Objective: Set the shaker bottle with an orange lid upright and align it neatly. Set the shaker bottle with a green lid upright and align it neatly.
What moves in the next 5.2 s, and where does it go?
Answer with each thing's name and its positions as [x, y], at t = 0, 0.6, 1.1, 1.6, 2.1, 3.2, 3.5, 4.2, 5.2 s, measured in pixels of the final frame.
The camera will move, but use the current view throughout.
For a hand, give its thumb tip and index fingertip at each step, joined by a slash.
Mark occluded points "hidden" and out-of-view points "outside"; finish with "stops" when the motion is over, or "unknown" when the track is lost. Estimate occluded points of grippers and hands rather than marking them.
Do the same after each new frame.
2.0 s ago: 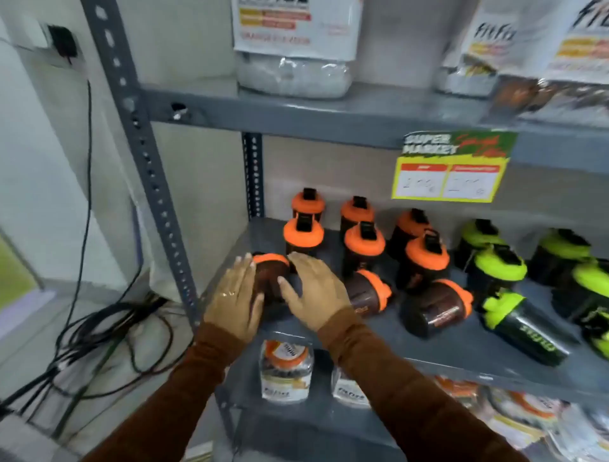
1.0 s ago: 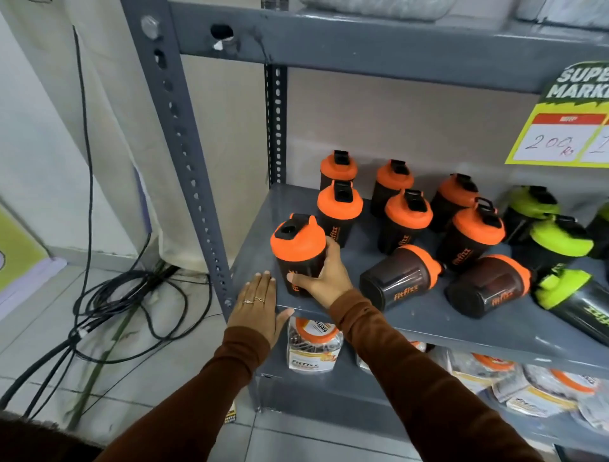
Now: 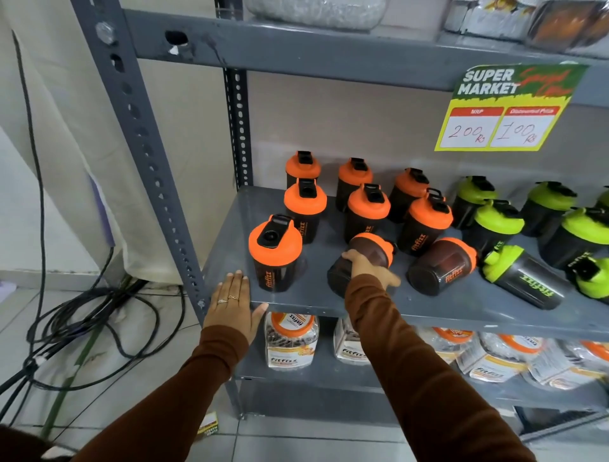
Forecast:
orange-lid shaker bottle: [442, 266] [442, 266] [444, 264] [464, 265] [460, 269] stops
green-lid shaker bottle: [592, 277] [592, 277] [592, 277] [592, 277] [592, 277] [592, 277] [592, 277] [571, 275] [576, 277]
left hand: [262, 303]/[243, 276] [285, 342]/[269, 320] [405, 341]/[396, 313] [418, 320]/[389, 314] [424, 320]/[387, 311] [433, 318]/[390, 305] [506, 362]/[497, 331] [572, 333]/[535, 315] [554, 303]/[496, 279]
right hand: [344, 250]/[382, 275] [328, 267]/[389, 261] [435, 251]/[477, 281] [443, 270]/[481, 275] [472, 304]/[507, 265] [503, 291]/[545, 269] [552, 291]/[578, 270] [604, 309]/outside outside

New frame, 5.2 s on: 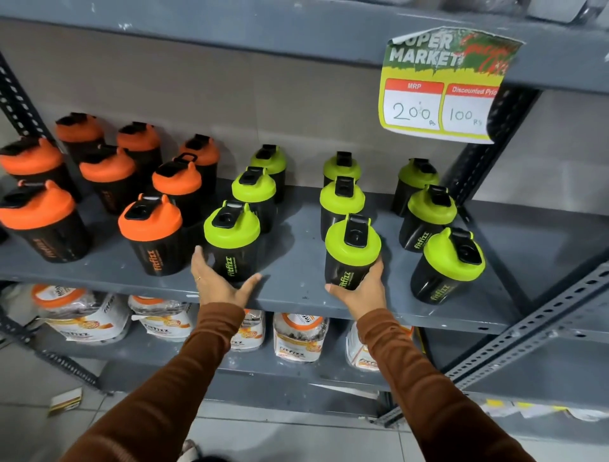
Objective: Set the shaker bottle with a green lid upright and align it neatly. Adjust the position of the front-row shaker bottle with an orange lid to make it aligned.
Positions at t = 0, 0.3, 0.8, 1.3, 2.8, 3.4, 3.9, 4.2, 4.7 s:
green-lid shaker bottle: [232, 240] [233, 239] [243, 243] stops
left hand: [262, 274]/[204, 246] [256, 270]/[215, 247] [262, 281]/[229, 252] [262, 285]/[231, 257] [260, 286]/[231, 259] [260, 286]/[231, 259] [261, 289]/[232, 256] [249, 294]/[217, 268] [82, 268]/[57, 260]
right hand: [325, 287]/[369, 248] [327, 286]/[358, 259] [327, 292]/[352, 265] [327, 297]/[353, 270] [324, 298]/[350, 269] [325, 297]/[350, 272] [325, 302]/[352, 270] [310, 311]/[345, 292] [130, 276]/[168, 238]

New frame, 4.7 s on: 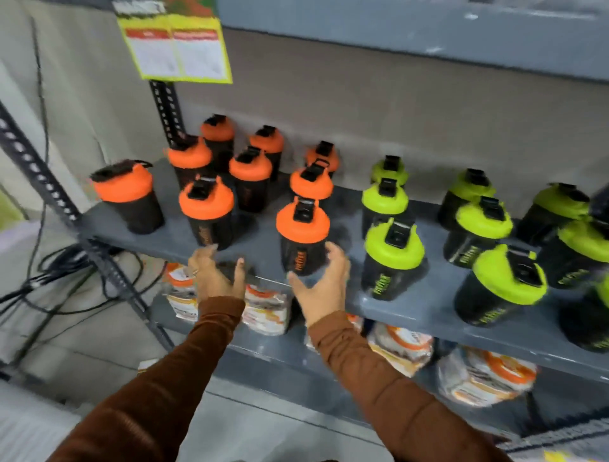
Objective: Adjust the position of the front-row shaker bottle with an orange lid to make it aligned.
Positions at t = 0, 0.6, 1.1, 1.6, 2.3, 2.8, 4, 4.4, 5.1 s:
orange-lid shaker bottle: [129, 196] [129, 196] [129, 196] [129, 196] [129, 196] [129, 196] [129, 196] [146, 199] [151, 203]
orange-lid shaker bottle: [208, 212] [214, 215] [225, 217] stops
left hand: [241, 261]/[218, 250] [226, 249]/[209, 222] [234, 253]/[217, 226] [236, 257]/[219, 228] [233, 265]/[222, 228] [229, 262]/[221, 232] [98, 208]/[103, 207] [93, 200]/[134, 205] [150, 238]/[147, 217]
right hand: [289, 274]/[322, 242] [277, 257]/[323, 243] [268, 263]/[316, 242] [275, 273]/[305, 254] [276, 280]/[308, 252] [283, 278]/[305, 258] [145, 224]/[163, 211] [170, 213]/[178, 216] [194, 251]/[244, 242]

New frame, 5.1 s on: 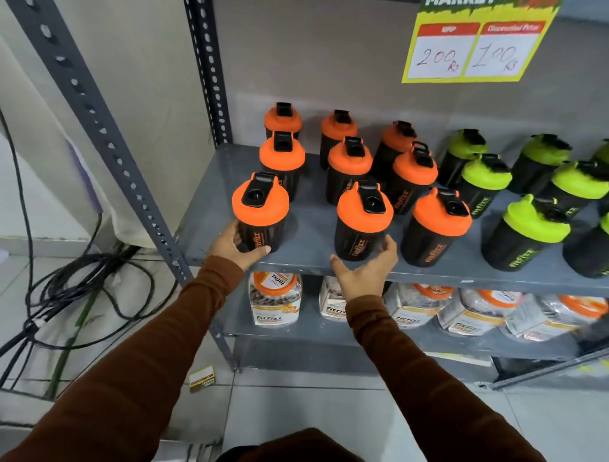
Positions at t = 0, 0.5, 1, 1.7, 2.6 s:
orange-lid shaker bottle: [261, 214] [273, 219] stops
left hand: [270, 253]/[249, 229] [282, 260]/[256, 228] [282, 257]/[257, 229] [286, 258]/[260, 231] [282, 256]/[262, 231]
right hand: [328, 258]/[377, 240] [338, 254]/[370, 233] [340, 255]/[370, 234] [341, 257]/[371, 235] [342, 261]/[368, 239]

